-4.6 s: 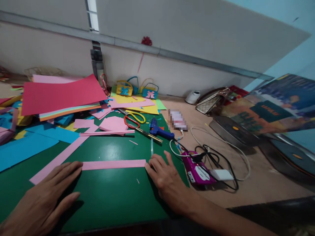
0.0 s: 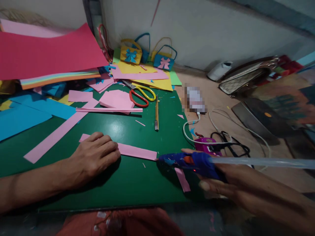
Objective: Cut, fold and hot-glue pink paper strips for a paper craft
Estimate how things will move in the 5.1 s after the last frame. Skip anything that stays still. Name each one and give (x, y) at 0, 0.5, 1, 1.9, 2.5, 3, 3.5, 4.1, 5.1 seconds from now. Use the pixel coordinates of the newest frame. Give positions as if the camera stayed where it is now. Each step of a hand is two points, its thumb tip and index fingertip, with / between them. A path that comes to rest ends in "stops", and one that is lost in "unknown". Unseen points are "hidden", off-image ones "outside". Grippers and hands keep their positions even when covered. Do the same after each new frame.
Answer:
blue hot glue gun: hidden hidden (131, 133) (121, 134) (118, 138) (113, 138) (104, 136) (107, 136) (130, 147)
folded pink paper strip: (120, 148) (123, 149) (100, 150) (112, 148) (120, 154) (123, 157) (119, 155) (122, 156) (126, 157)
left hand: (114, 155)/(118, 155) (115, 155)/(123, 154) (83, 152)/(86, 144) (85, 150)/(91, 152) (83, 151)/(89, 155) (87, 148)/(81, 147) (86, 147)/(78, 142) (86, 145)/(86, 142) (86, 147)/(86, 144)

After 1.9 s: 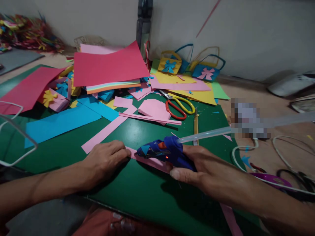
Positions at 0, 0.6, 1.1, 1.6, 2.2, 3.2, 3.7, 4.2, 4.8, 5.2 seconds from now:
blue hot glue gun: (165, 151) (163, 154) (157, 154) (150, 150) (151, 149) (172, 166) (190, 178) (211, 192) (245, 217) (225, 157)
folded pink paper strip: (147, 160) (156, 169) (156, 172) (155, 170) (157, 171) (160, 173) (156, 170) (155, 169) stops
left hand: (124, 155)/(127, 158) (123, 156)/(125, 161) (125, 154)/(119, 151) (127, 154)/(118, 146) (124, 151)/(124, 148) (124, 153)/(124, 149) (123, 153)/(123, 150) stops
right hand: (167, 168)/(163, 152) (167, 170)/(162, 156) (163, 170)/(154, 151) (155, 165)/(150, 151) (154, 163)/(151, 143) (181, 183)/(174, 169) (202, 199)/(194, 188) (227, 222)/(227, 216) outside/(248, 232) unknown

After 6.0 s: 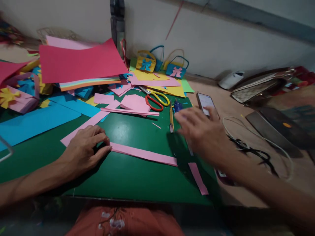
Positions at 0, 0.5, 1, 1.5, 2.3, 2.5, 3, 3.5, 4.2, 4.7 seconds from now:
left hand: (110, 145)/(107, 145) (110, 143)/(107, 144) (110, 144)/(111, 142) (126, 177)/(127, 151) (137, 194)/(141, 165) (137, 197)/(141, 162) (142, 206)/(146, 162) (153, 209)/(156, 162) (127, 196)/(132, 156) (110, 180)/(112, 152)
right hand: (178, 128)/(171, 119) (144, 183)/(140, 156) (143, 180)/(138, 156) (143, 177)/(138, 155) (144, 179)/(139, 155) (149, 180)/(144, 157) (164, 184)/(159, 161) (174, 187)/(173, 166) (173, 177)/(171, 164) (183, 173)/(176, 168)

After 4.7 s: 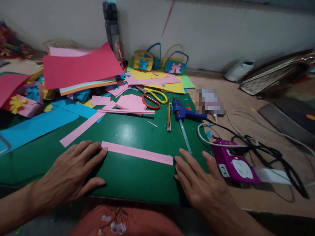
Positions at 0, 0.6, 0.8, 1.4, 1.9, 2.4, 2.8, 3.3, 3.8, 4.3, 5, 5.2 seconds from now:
folded pink paper strip: (137, 153) (139, 150) (141, 152) (131, 151) (146, 135) (139, 150) (134, 150) (141, 154) (142, 154) (140, 155) stops
left hand: (105, 178)/(107, 151) (115, 153)/(118, 148) (115, 148)/(117, 151) (124, 145)/(110, 165) (148, 145)/(145, 150) (132, 147)/(124, 152) (133, 145)/(130, 147) (136, 156)/(136, 160) (139, 156)/(138, 156) (135, 154)/(134, 161) (137, 151)/(133, 159) (137, 150)/(133, 158)
right hand: (177, 171)/(173, 167) (170, 158)/(166, 160) (172, 154)/(168, 158) (159, 143)/(153, 144) (135, 152)/(133, 157) (160, 155)/(155, 149) (157, 151)/(153, 156) (158, 157)/(157, 159) (165, 158)/(161, 158) (155, 152)/(156, 160) (158, 153)/(160, 162) (159, 152)/(161, 162)

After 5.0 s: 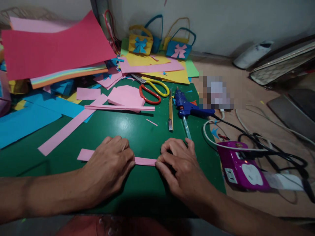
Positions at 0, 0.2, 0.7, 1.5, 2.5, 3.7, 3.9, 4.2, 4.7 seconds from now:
folded pink paper strip: (137, 161) (137, 161) (137, 161) (142, 162) (134, 160) (143, 161) (139, 160) (131, 159) (129, 158)
left hand: (133, 157)/(130, 166) (134, 157)/(129, 164) (135, 156)/(128, 163) (137, 157)/(134, 164) (135, 163)/(142, 166) (145, 160)/(140, 166) (133, 161)/(128, 167) (114, 158)/(114, 158) (113, 155)/(112, 161)
right hand: (158, 158)/(160, 168) (159, 157)/(162, 168) (160, 157)/(163, 169) (168, 159)/(168, 170) (161, 175)/(149, 162) (149, 160)/(152, 166) (150, 159)/(150, 165) (152, 157)/(152, 166) (145, 157)/(146, 165)

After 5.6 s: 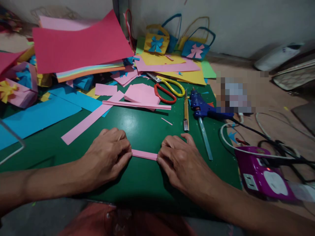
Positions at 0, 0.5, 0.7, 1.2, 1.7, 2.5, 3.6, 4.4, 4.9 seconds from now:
folded pink paper strip: (144, 155) (144, 155) (143, 155) (144, 156) (144, 155) (147, 156) (158, 156) (135, 152) (134, 149)
left hand: (130, 149)/(126, 156) (130, 150)/(125, 157) (130, 149)/(125, 158) (132, 150)/(129, 157) (132, 149)/(127, 156) (134, 154)/(142, 161) (135, 154)/(145, 156) (121, 151)/(118, 157) (122, 151)/(120, 152)
right hand: (160, 153)/(162, 163) (160, 153)/(163, 164) (159, 153)/(163, 164) (156, 154)/(159, 161) (155, 154)/(159, 161) (159, 167)/(151, 157) (182, 167)/(170, 167) (144, 150)/(144, 155) (144, 149)/(145, 155)

